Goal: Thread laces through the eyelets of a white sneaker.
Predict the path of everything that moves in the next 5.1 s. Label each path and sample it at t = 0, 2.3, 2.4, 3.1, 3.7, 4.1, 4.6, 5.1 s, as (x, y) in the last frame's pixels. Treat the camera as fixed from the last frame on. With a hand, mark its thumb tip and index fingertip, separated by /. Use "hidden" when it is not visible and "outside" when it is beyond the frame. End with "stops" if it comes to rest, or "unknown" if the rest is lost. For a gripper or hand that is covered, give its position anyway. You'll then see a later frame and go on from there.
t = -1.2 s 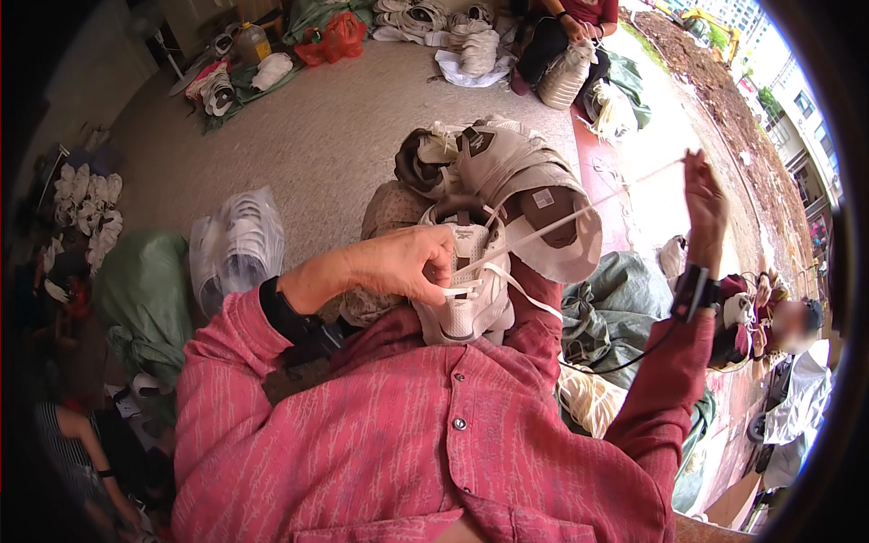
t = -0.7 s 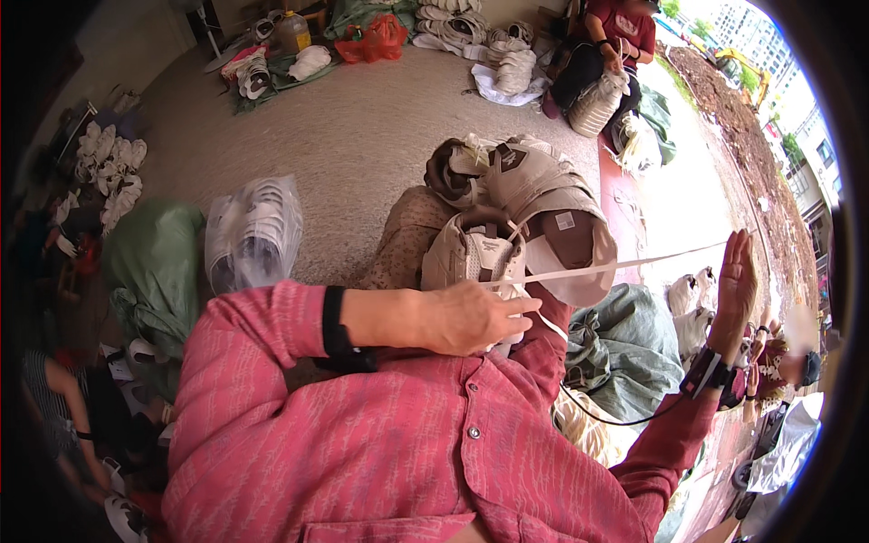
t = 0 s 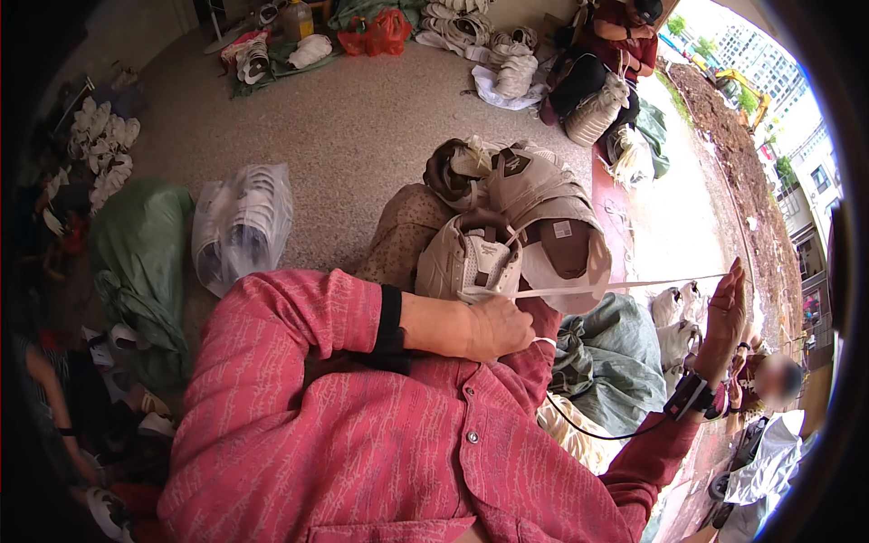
white shoelace: (516, 295) (469, 304) (469, 304) (456, 290) (480, 293) (483, 294) (485, 297) (498, 301)
white sneaker: (470, 266) (465, 288) (465, 288) (468, 284) (473, 290) stops
left hand: (505, 347)/(512, 339) (59, 391)/(85, 433) (58, 387)/(82, 429) (152, 187)/(155, 169) (473, 265)/(482, 259) (490, 281)/(490, 271) (489, 290)/(491, 280) (490, 286)/(490, 280)
right hand: (741, 283)/(739, 265) (498, 323)/(507, 318) (500, 323)/(509, 318) (538, 324)/(537, 323) (512, 308)/(510, 305) (511, 303)/(513, 299) (504, 292)/(505, 288) (502, 293)/(508, 271)

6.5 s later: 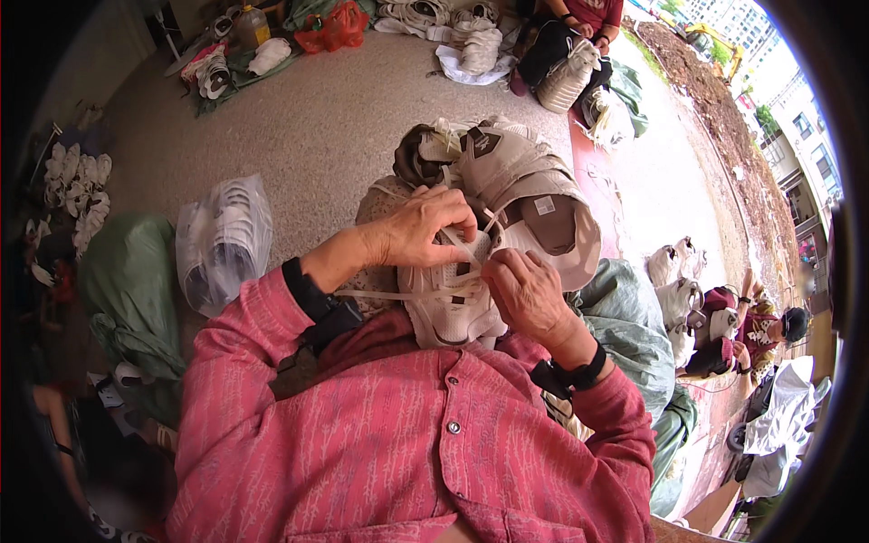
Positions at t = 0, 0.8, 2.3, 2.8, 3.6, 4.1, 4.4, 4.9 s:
white shoelace: (455, 288) (452, 290) (450, 283) (447, 288) (434, 288) (427, 290) (464, 279) (474, 281)
left hand: (461, 257)/(464, 236) (452, 230)/(435, 216) (366, 249)/(375, 236) (429, 276)/(420, 277) (434, 271)/(449, 239) (440, 277)/(441, 255) (443, 299)/(446, 268) (451, 297)/(444, 279)
right hand: (490, 285)/(488, 273) (483, 270)/(481, 257) (594, 312)/(587, 316) (458, 306)/(453, 284) (466, 269)/(462, 258) (456, 279)/(450, 263) (529, 219)/(526, 207) (624, 198)/(620, 194)

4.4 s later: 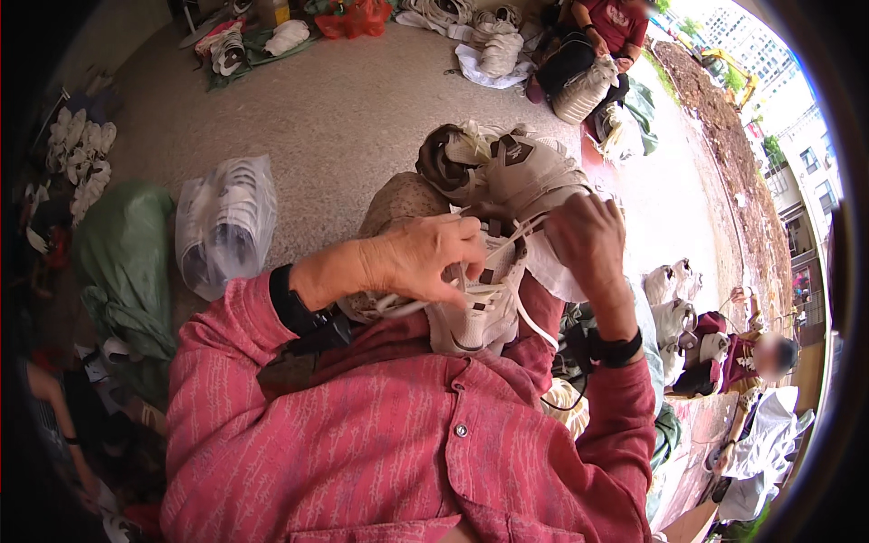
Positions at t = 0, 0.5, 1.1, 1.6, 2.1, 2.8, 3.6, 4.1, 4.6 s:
white shoelace: (482, 285) (491, 288) (526, 271) (532, 305) (485, 291) (482, 292) (490, 289) (476, 291) (477, 294)
left hand: (460, 304)/(466, 273) (468, 302)/(462, 284) (535, 292)/(542, 263) (244, 36)/(229, 94) (169, 159)/(207, 149) (466, 260)/(457, 260) (477, 263)/(478, 262) (480, 277)/(508, 224) (475, 286)/(514, 231)
right hand: (549, 231)/(548, 220) (639, 220)/(636, 216) (773, 265)/(773, 260) (577, 274)/(560, 274) (513, 308)/(526, 300) (522, 309)/(517, 329) (597, 304)/(583, 330) (507, 285)/(506, 270) (505, 296)/(506, 282)

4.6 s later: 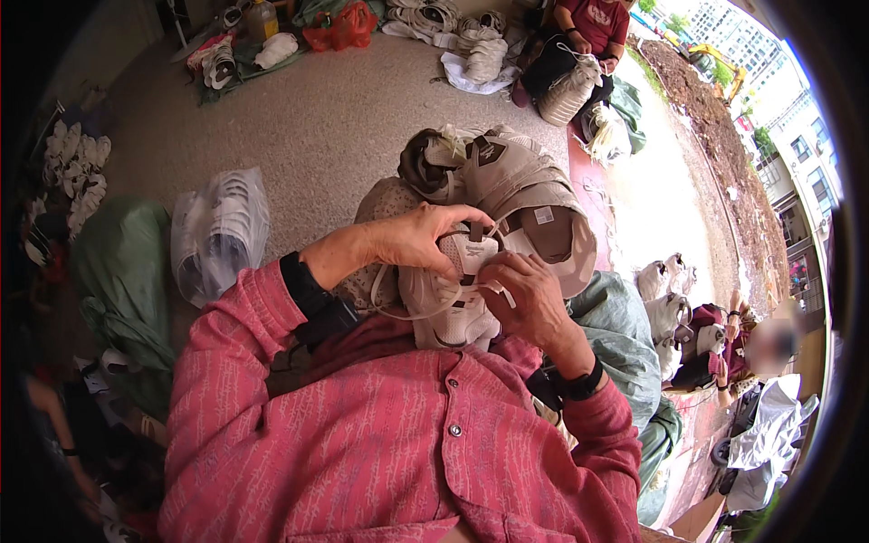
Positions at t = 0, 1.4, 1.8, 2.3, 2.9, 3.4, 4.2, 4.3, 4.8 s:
white shoelace: (459, 291) (447, 292) (449, 295) (451, 294) (450, 291) (456, 281) (452, 281) (453, 281) (480, 273)
left hand: (456, 282)/(493, 228) (450, 272)/(473, 231) (446, 276)/(474, 235) (452, 276)/(466, 243) (449, 273)/(465, 245) (466, 257)/(467, 245) (470, 251)/(473, 247) (469, 251)/(473, 247) (469, 248)/(465, 245)
right hand: (487, 291)/(486, 278) (474, 288)/(474, 275) (472, 289)/(475, 276) (479, 286)/(479, 276) (479, 286)/(478, 277) (549, 246)/(543, 243) (484, 278)/(496, 264) (489, 279)/(493, 266) (644, 205)/(645, 204)

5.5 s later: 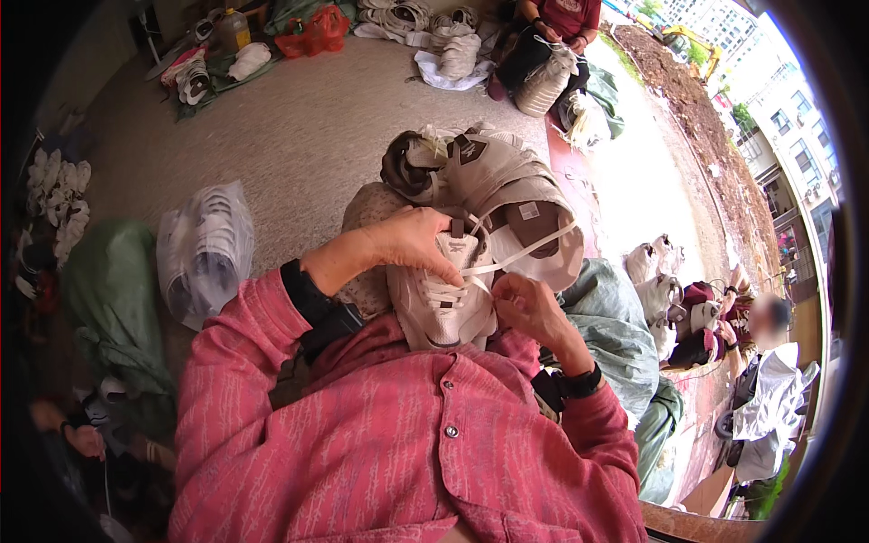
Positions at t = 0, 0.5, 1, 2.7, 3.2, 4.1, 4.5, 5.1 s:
white shoelace: (468, 274) (479, 264) (476, 273) (447, 293) (451, 289) (445, 288) (445, 286) (440, 264)
left hand: (454, 282)/(454, 248) (468, 257)/(469, 234) (445, 279)/(459, 244) (442, 283)/(463, 250) (440, 279)/(460, 245) (431, 276)/(430, 264) (428, 275)/(430, 264) (225, 189)/(221, 188)
right hand: (497, 305)/(499, 296) (507, 275)/(510, 280) (679, 309)/(672, 315) (471, 287)/(468, 280) (473, 287)/(476, 278) (466, 283)/(462, 274) (462, 282)/(458, 273) (480, 276)/(479, 253)

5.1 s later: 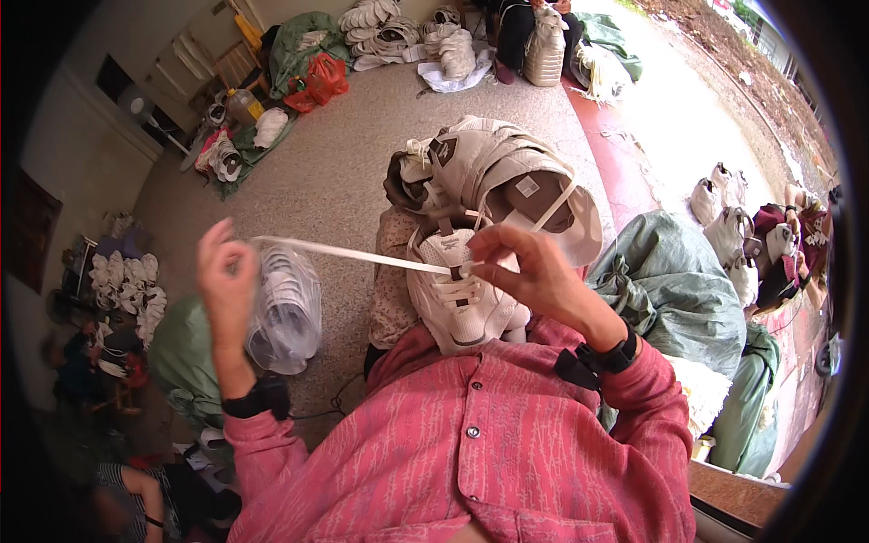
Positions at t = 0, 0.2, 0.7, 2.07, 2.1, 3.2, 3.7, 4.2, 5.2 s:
white shoelace: (441, 270) (443, 275) (456, 278) (462, 284) (462, 284) (454, 279) (450, 280) (461, 279) (464, 282)
left hand: (249, 259)/(244, 259) (194, 303)/(192, 302) (396, 292)/(385, 265) (448, 265)/(425, 273) (447, 266)/(425, 275) (272, 312)/(276, 315) (225, 302)/(230, 295) (327, 275)/(332, 278) (432, 275)/(425, 281)
right hand: (480, 271)/(476, 248) (498, 260)/(501, 256) (499, 257)/(490, 246) (483, 277)/(482, 278) (482, 278)/(481, 278) (543, 236)/(527, 240) (702, 269)/(693, 259) (626, 235)/(616, 230) (493, 263)/(501, 271)

